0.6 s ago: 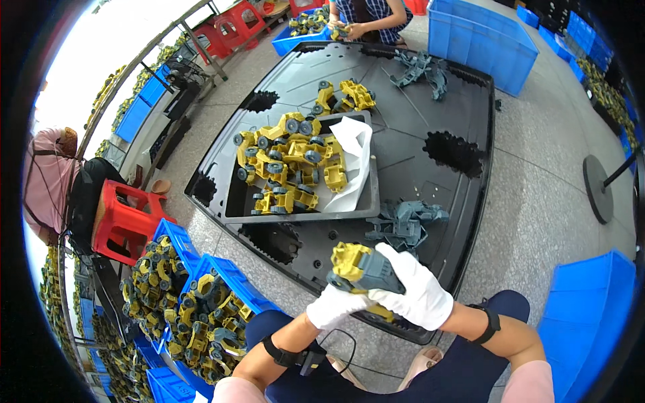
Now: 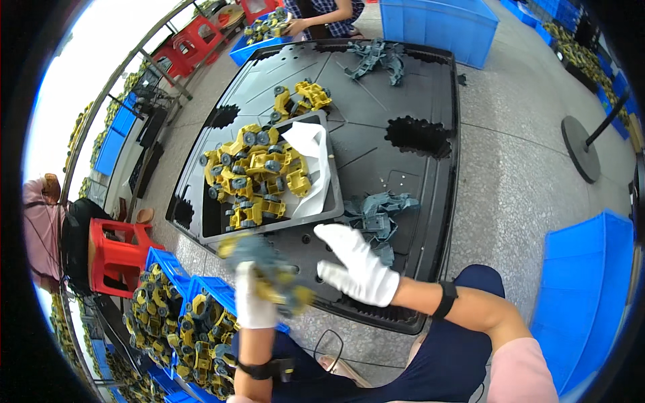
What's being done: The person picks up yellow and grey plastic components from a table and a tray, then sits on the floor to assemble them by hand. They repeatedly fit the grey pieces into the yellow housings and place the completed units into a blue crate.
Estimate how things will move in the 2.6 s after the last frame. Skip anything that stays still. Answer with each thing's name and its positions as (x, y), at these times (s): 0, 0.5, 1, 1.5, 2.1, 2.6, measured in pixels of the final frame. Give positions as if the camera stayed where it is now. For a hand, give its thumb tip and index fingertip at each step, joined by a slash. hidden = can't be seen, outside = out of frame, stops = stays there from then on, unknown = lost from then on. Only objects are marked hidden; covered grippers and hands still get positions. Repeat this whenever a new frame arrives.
yellow toy truck with grey top: (264, 272) (180, 354) hidden hidden hidden hidden
grey plastic truck part: (391, 205) (391, 205) (364, 198) (354, 219) (350, 220) (347, 240)
yellow toy truck chassis: (254, 211) (254, 211) (254, 211) (256, 207) (278, 229) (333, 251)
left hand: (240, 269)/(255, 259) (165, 359)/(169, 352) (179, 335)/(171, 343) (262, 211)/(241, 201) (270, 270)/(258, 230) (314, 268)/(328, 246)
right hand: (321, 267)/(323, 225) (378, 218)/(373, 190) (372, 214)/(373, 183) (361, 229)/(365, 190) (347, 223)/(344, 216) (333, 250)/(336, 232)

